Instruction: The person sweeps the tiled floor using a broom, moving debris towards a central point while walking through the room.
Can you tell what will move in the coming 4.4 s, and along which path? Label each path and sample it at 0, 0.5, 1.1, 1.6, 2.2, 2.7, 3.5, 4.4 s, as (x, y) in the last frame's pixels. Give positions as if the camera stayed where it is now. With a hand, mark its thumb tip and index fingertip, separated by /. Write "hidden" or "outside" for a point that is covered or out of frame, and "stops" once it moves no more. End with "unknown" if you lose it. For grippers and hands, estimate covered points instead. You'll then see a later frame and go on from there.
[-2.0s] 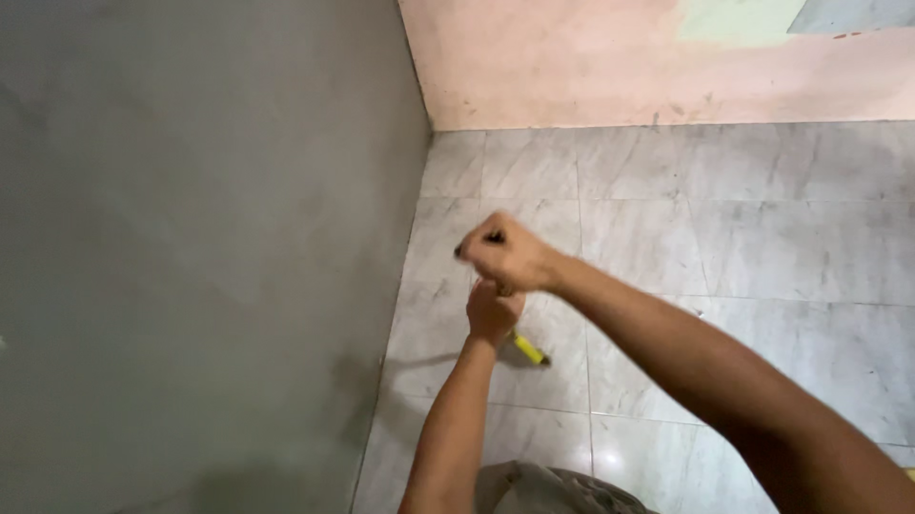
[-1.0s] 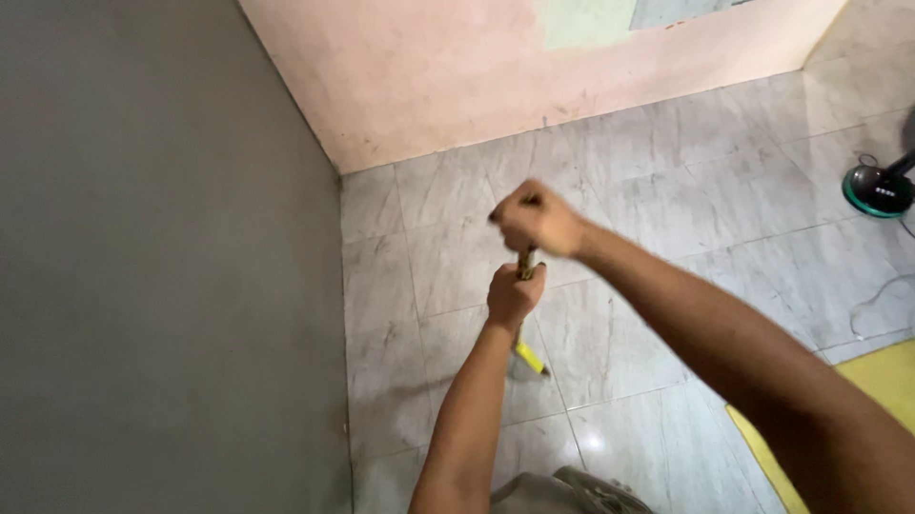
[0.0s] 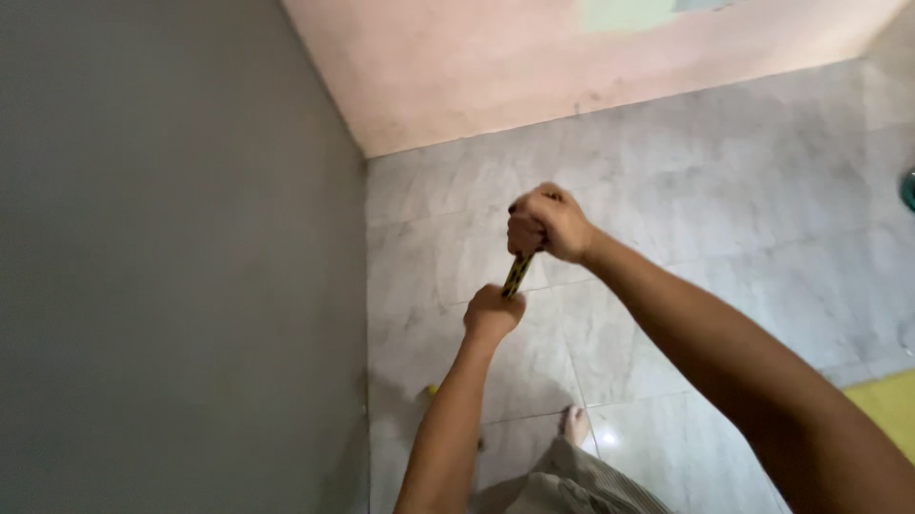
broom with yellow head and patterned handle: (488, 326) (483, 312) (470, 219) (518, 207) (438, 208) (479, 159) (459, 164) (428, 150)
left hand: (519, 295)/(510, 306) (497, 275)/(493, 291) (485, 206)/(477, 221) (524, 193)/(517, 186) (458, 196)/(450, 211) (497, 151)/(492, 150) (484, 159)/(477, 173) (454, 156)/(449, 168)
right hand: (517, 212)/(551, 221) (465, 243)/(487, 241) (469, 117)/(496, 128) (493, 159)/(511, 154) (455, 107)/(474, 123) (448, 112)/(464, 107) (449, 81)/(465, 88) (432, 73)/(447, 83)

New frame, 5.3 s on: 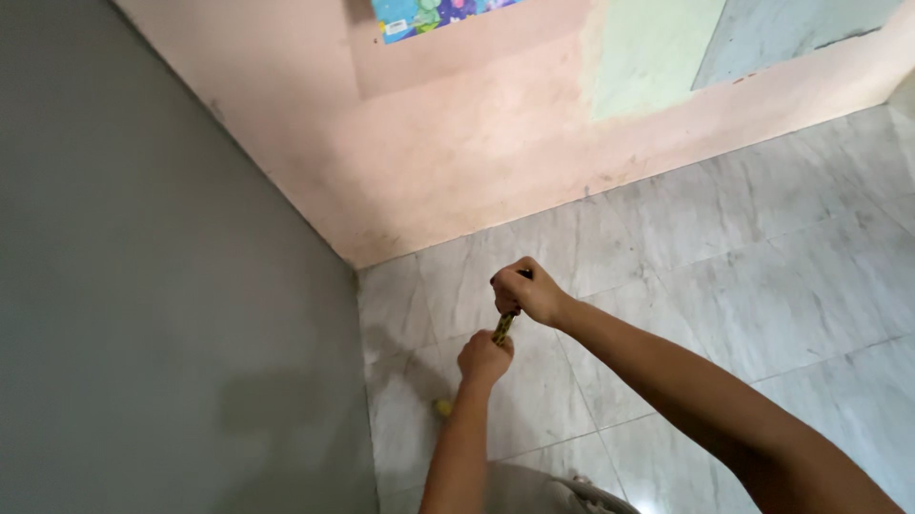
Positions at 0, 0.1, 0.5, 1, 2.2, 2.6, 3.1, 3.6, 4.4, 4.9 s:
broom with yellow head and patterned handle: (485, 368) (512, 357) (539, 310) (441, 336) (460, 256) (442, 218) (466, 218) (499, 155) (511, 130) (448, 168)
left hand: (509, 341)/(499, 350) (532, 325)/(520, 337) (551, 279)/(538, 278) (464, 317)/(460, 324) (490, 243)/(488, 241) (475, 208)/(464, 220) (496, 214)/(487, 226) (525, 152)/(514, 164) (532, 137)/(524, 135) (470, 170)/(463, 180)
right hand: (498, 280)/(522, 294) (507, 282)/(529, 296) (509, 241)/(534, 256) (456, 260)/(473, 278) (435, 196)/(452, 201) (426, 128)/(443, 143) (463, 142)/(475, 154) (501, 60)/(518, 71) (488, 67)/(493, 80) (477, 100)/(487, 115)

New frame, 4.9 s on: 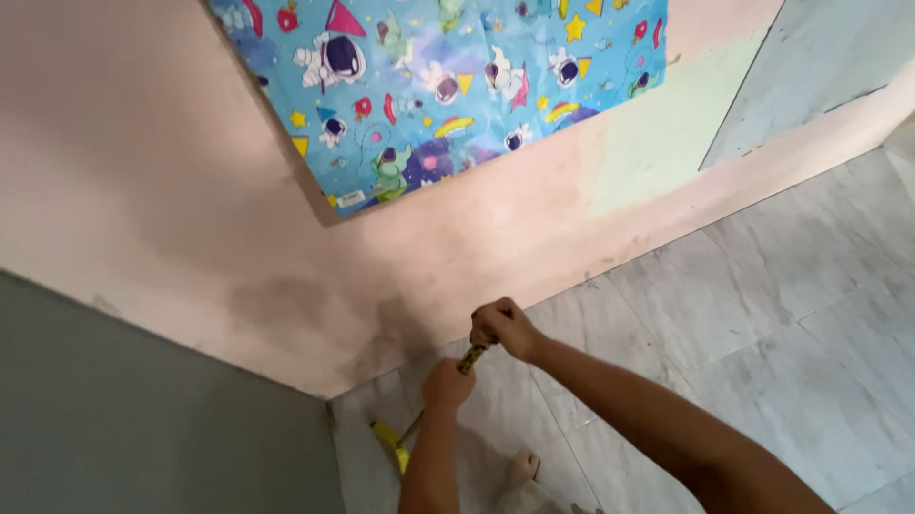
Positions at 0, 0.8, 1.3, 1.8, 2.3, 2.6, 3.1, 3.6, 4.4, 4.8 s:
broom with yellow head and patterned handle: (443, 390) (591, 273) (585, 276) (634, 318) (692, 372) (750, 474) outside outside outside outside
left hand: (470, 363)/(462, 374) (625, 261)/(602, 277) (619, 284)/(615, 280) (669, 340)/(648, 332) (733, 413)/(723, 401) outside/(782, 512) outside outside outside outside
right hand: (478, 310)/(496, 331) (647, 191)/(664, 213) (599, 246)/(591, 252) (745, 239)/(761, 277) (875, 416)/(869, 455) outside outside outside outside outside

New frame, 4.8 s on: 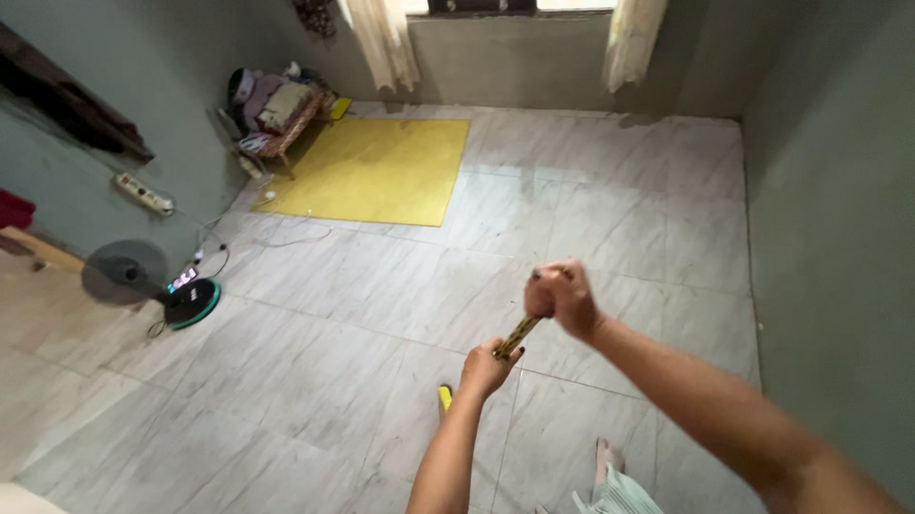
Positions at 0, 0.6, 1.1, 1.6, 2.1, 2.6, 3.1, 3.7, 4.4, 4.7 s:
broom with yellow head and patterned handle: (486, 371) (601, 281) (566, 243) (600, 209) (529, 183) (552, 173) (528, 146) (567, 121) (562, 60) (521, 87)
left hand: (520, 351)/(507, 353) (610, 292)/(596, 289) (582, 257)/(572, 250) (603, 233)/(595, 229) (547, 209)/(542, 204) (559, 196)/(552, 195) (538, 175)/(535, 171) (567, 149)/(564, 144) (565, 98)/(561, 94) (524, 119)/(521, 117)
right hand: (541, 271)/(556, 296) (613, 189)/(627, 214) (662, 119)/(671, 148) (602, 133)/(619, 148) (602, 60)/(612, 88) (550, 89)/(564, 103) (586, 26)/(598, 50) (575, 31)/(586, 44) outside (516, 14)/(528, 20)

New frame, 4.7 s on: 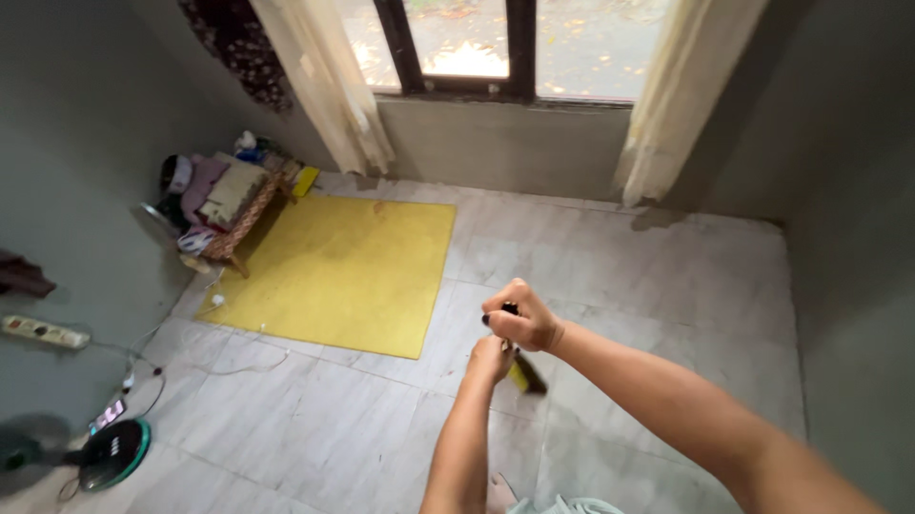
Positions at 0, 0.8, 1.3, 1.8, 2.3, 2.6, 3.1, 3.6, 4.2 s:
broom with yellow head and patterned handle: (509, 354) (425, 314) (355, 362) (426, 339) (381, 427) (408, 414) (385, 467) (276, 461) (251, 505)
left hand: (516, 347)/(512, 337) (447, 309)/(438, 298) (385, 357)/(381, 347) (447, 331)/(443, 327) (408, 411)/(403, 405) (433, 384)/(426, 377) (409, 445)/(405, 437) (323, 431)/(318, 424) (299, 471)/(298, 463)
right hand: (498, 318)/(519, 322) (379, 273)/(394, 278) (379, 267)/(395, 283) (374, 255)/(390, 274) (423, 336)/(439, 354) (422, 287)/(443, 315) (334, 398)/(351, 415) (255, 363)/(278, 384) (193, 454)/(213, 463)

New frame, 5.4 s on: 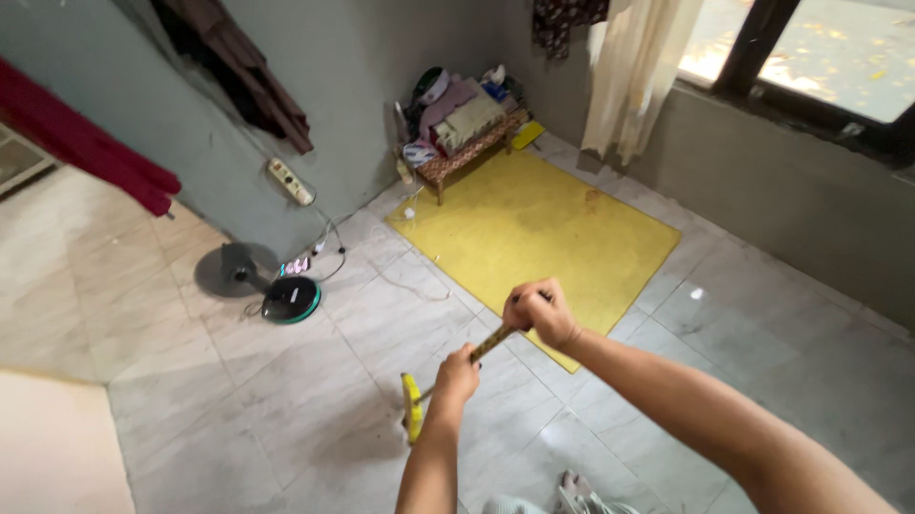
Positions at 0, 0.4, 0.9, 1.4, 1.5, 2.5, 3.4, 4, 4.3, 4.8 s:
broom with yellow head and patterned handle: (460, 368) (506, 309) (409, 322) (416, 269) (423, 265) (375, 286) (356, 236) (315, 238) (329, 224) (287, 297)
left hand: (480, 365)/(476, 355) (522, 307)/(518, 302) (431, 320)/(432, 312) (440, 271)/(441, 267) (443, 272)/(443, 272) (400, 291)/(403, 290) (380, 247)/(383, 243) (338, 248)/(335, 248) (350, 241)/(353, 239) (307, 306)/(308, 306)
right hand: (521, 300)/(529, 316) (481, 221)/(495, 243) (422, 257)/(437, 270) (368, 190)/(380, 206) (358, 201)/(370, 213) (301, 225)/(313, 238) (284, 158)/(298, 171) (296, 149)/(309, 161) (261, 152)/(270, 164) (263, 232)/(275, 243)

